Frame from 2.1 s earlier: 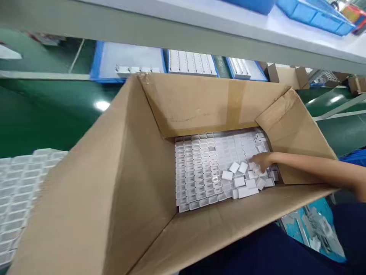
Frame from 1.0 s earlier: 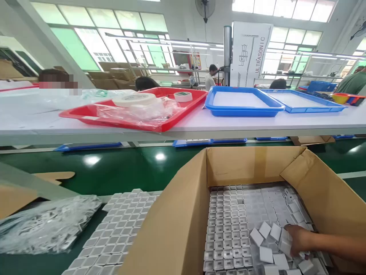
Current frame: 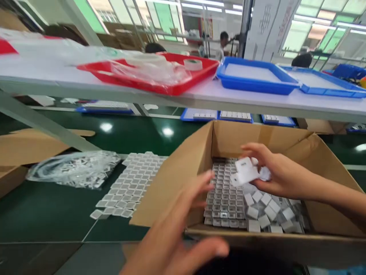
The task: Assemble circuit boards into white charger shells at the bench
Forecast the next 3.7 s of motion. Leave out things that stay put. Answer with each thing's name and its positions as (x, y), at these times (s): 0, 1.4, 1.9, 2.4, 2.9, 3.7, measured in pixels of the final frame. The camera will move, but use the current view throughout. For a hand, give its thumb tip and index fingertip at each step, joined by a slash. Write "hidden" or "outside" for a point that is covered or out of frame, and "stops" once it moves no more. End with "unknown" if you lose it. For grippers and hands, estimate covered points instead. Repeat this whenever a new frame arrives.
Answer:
bunch of white charger shells: (245, 171) (206, 167) (207, 166) (201, 166) (198, 171) (103, 231)
bunch of white charger shells: hidden hidden (257, 189) (259, 195) (258, 187) (118, 264)
crumpled white paper wad: (265, 174) hidden hidden hidden hidden (148, 250)
left hand: (229, 229)/(214, 166) (194, 158)/(204, 154) (200, 158)/(204, 153) (190, 156)/(197, 152) (185, 162)/(194, 162) outside/(109, 223)
right hand: (254, 183)/(240, 154) (250, 201)/(246, 195) (256, 190)/(254, 188) (258, 198)/(256, 192) (259, 193)/(251, 184) outside/(114, 237)

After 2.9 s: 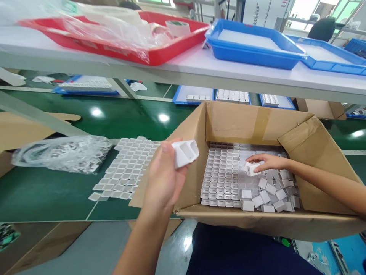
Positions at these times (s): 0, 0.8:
bunch of white charger shells: (185, 152) (75, 215)
bunch of white charger shells: (252, 168) (95, 246)
left hand: (164, 140)/(181, 143) outside/(86, 206)
right hand: (253, 174)/(245, 166) outside/(88, 220)

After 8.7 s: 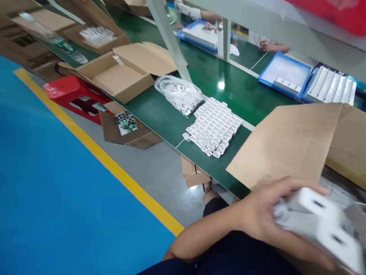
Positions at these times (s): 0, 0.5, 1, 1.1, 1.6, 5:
bunch of white charger shells: (323, 225) (108, 174) (119, 146) (122, 140) (137, 137) hidden
white charger shell: hidden (171, 102) (179, 118) (165, 116) (167, 114) hidden
crumpled white paper wad: (281, 210) (105, 190) (120, 162) (123, 156) (146, 150) hidden
left hand: (320, 250)/(323, 186) (112, 172)/(121, 167) unknown

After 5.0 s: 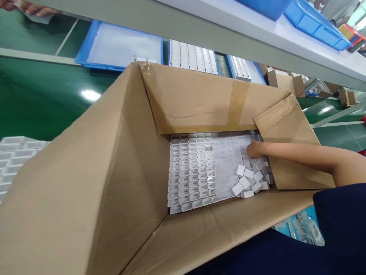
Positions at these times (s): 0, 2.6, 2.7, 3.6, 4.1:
large open cardboard box: (206, 168) (206, 168) (206, 168) (196, 157) (208, 151)

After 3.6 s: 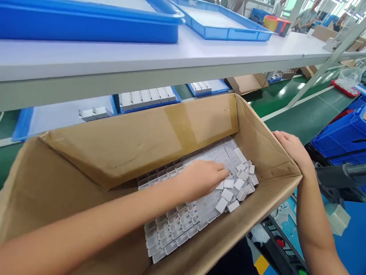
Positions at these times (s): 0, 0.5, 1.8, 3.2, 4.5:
large open cardboard box: (174, 187) (188, 175) (189, 179) (197, 173) (197, 172)

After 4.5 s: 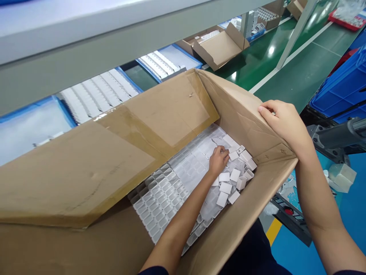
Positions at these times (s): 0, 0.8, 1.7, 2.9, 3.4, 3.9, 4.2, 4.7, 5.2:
bunch of white charger shells: (222, 152) (79, 245) outside hidden hidden outside outside (28, 274) outside
large open cardboard box: (174, 183) outside stops
left hand: (227, 155)/(230, 153) outside/(84, 255) outside unknown
right hand: (260, 109)/(256, 113) (95, 273)/(78, 240) (204, 193)/(196, 191) unknown

